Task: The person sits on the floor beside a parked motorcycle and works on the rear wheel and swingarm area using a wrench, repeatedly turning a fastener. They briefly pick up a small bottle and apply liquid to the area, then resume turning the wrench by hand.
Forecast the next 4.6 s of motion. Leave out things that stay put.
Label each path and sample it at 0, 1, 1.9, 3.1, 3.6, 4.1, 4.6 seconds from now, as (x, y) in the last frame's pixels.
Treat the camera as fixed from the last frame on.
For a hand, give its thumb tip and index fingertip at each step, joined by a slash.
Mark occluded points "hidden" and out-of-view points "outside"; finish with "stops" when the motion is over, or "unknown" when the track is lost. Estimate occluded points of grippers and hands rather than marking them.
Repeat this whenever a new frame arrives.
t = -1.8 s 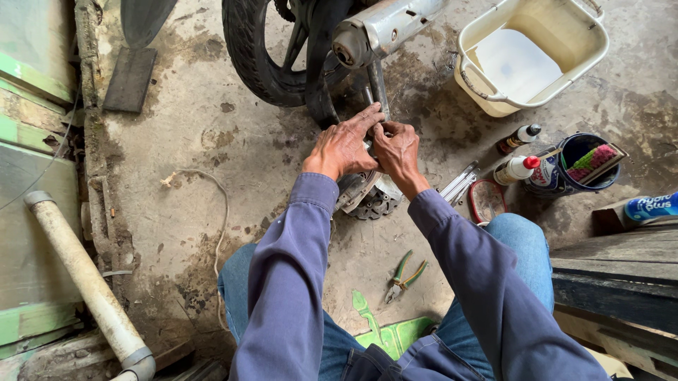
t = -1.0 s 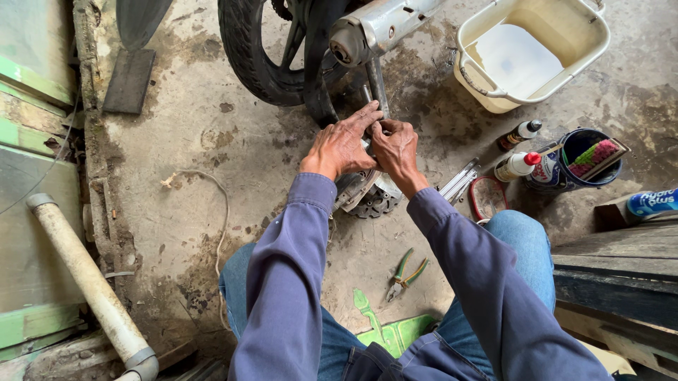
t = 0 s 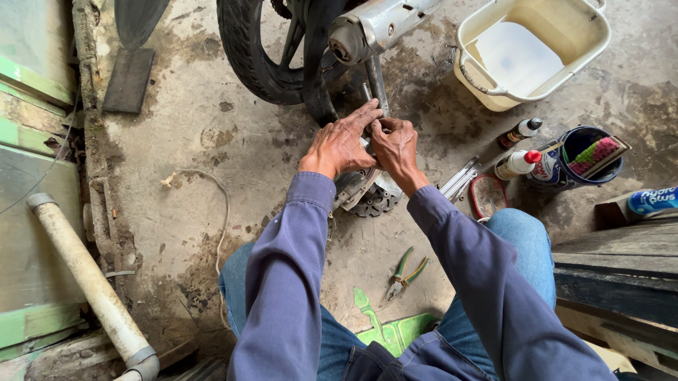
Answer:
left hand: (382, 164)/(379, 108) (382, 164)/(380, 110) (381, 162)/(381, 110) (381, 163)/(380, 108) (398, 126)/(385, 118) (419, 116)/(403, 125) (421, 108)/(403, 121)
right hand: (374, 119)/(373, 124) (375, 121)/(373, 123) (375, 120)/(374, 123) (376, 119)/(375, 123) (436, 141)/(441, 147) (495, 166)/(513, 169) (496, 150)/(533, 140)

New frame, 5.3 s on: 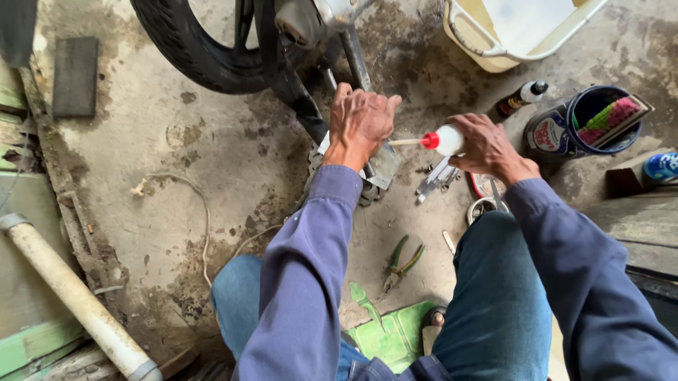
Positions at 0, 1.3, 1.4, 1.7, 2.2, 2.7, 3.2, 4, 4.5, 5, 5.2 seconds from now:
white squeeze bottle with red cap: (453, 141) (481, 136) (507, 130) (530, 129) (519, 128) (519, 128) (519, 128) (519, 128) (519, 128) (524, 120) (513, 117)
left hand: (399, 98)/(381, 115) (398, 90)/(383, 107) (398, 91)/(383, 109) (398, 91)/(381, 109) (399, 90)/(382, 110) (398, 86)/(386, 102) (383, 70)/(380, 100) (391, 86)/(381, 106) (399, 79)/(382, 102) (398, 73)/(385, 98) (398, 71)/(386, 97)
right hand: (454, 165)/(447, 128) (467, 154)/(476, 121) (493, 147)/(514, 122) (509, 133)/(537, 119) (499, 141)/(507, 149) (375, 131)/(369, 143) (350, 116)/(349, 132) (342, 133)/(345, 132) (436, 114)/(435, 117) (503, 116)/(532, 113) (493, 119)/(524, 109)

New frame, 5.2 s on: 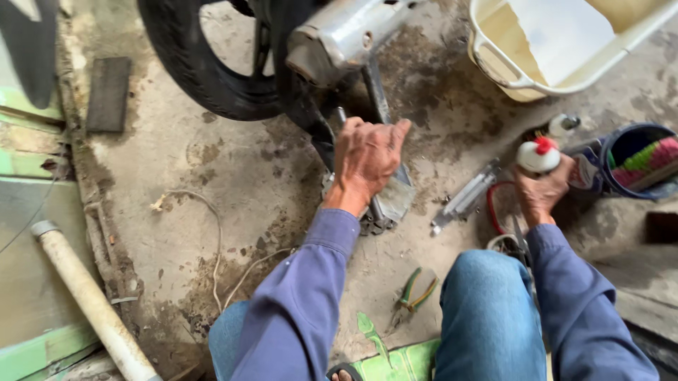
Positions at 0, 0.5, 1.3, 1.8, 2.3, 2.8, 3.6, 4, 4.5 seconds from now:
white squeeze bottle with red cap: (538, 159) (449, 182) (428, 184) (432, 185) (438, 181) (437, 181) (554, 178) (541, 183) (541, 183)
left hand: (406, 122)/(394, 144) (402, 130)/(393, 147) (402, 130)/(392, 150) (402, 130)/(391, 151) (402, 130)/(392, 150) (403, 131)/(392, 148) (403, 128)/(393, 147) (402, 127)/(394, 145) (389, 120)/(397, 139)
right hand: (516, 159)/(552, 150) (459, 202)/(450, 165) (444, 198)/(431, 164) (449, 202)/(435, 164) (453, 200)/(444, 160) (451, 202)/(445, 164) (533, 180)/(568, 161) (525, 184)/(537, 180) (371, 164)/(362, 170)

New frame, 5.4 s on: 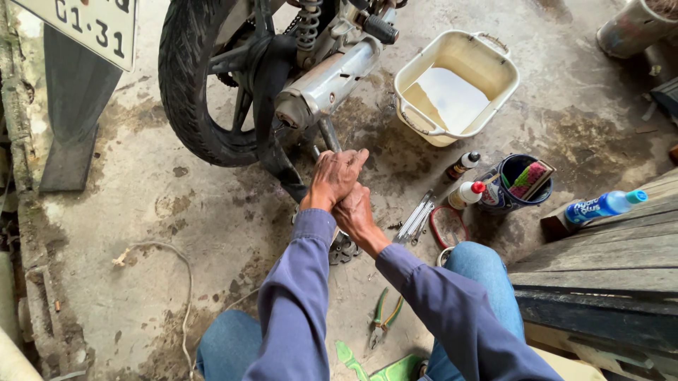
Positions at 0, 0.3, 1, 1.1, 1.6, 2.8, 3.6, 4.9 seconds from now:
steel bar-handled socket wrench: (331, 184) (330, 184) (331, 182) (331, 182) (331, 182) (332, 179) (333, 178) (332, 168)
left hand: (363, 155)/(360, 160) (365, 152)/(359, 163) (367, 154)/(361, 161) (368, 153)/(358, 163) (371, 153)/(360, 161) (372, 153)/(362, 159) (372, 153)/(363, 160) (366, 141)/(360, 149)
right hand: (326, 193)/(333, 190) (324, 192)/(330, 184) (324, 191)/(329, 186) (324, 192)/(330, 186) (327, 192)/(331, 190) (325, 188)/(330, 186) (326, 189)/(331, 186) (325, 175)/(333, 171)

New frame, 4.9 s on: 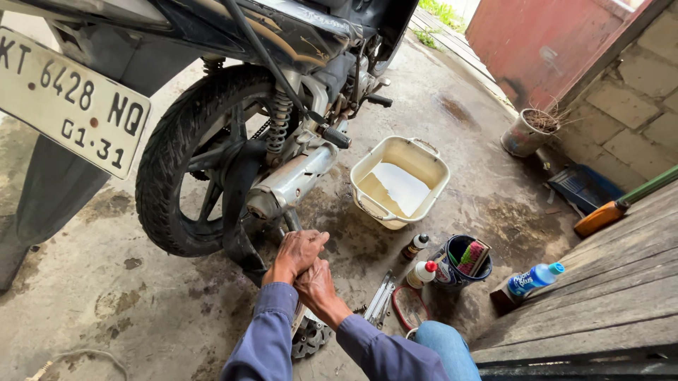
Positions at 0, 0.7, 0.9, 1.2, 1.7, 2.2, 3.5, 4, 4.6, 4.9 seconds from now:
steel bar-handled socket wrench: (296, 260) (298, 270) stops
left hand: (327, 233)/(321, 241) (331, 245)/(323, 248) (331, 245)/(323, 250) (332, 248)/(327, 248) stops
right hand: (288, 268)/(296, 263) (289, 280)/(299, 278) (292, 282)/(298, 280) (304, 274)/(301, 278) (290, 281)/(298, 273) (293, 281)/(299, 272) (289, 282)/(299, 278) stops

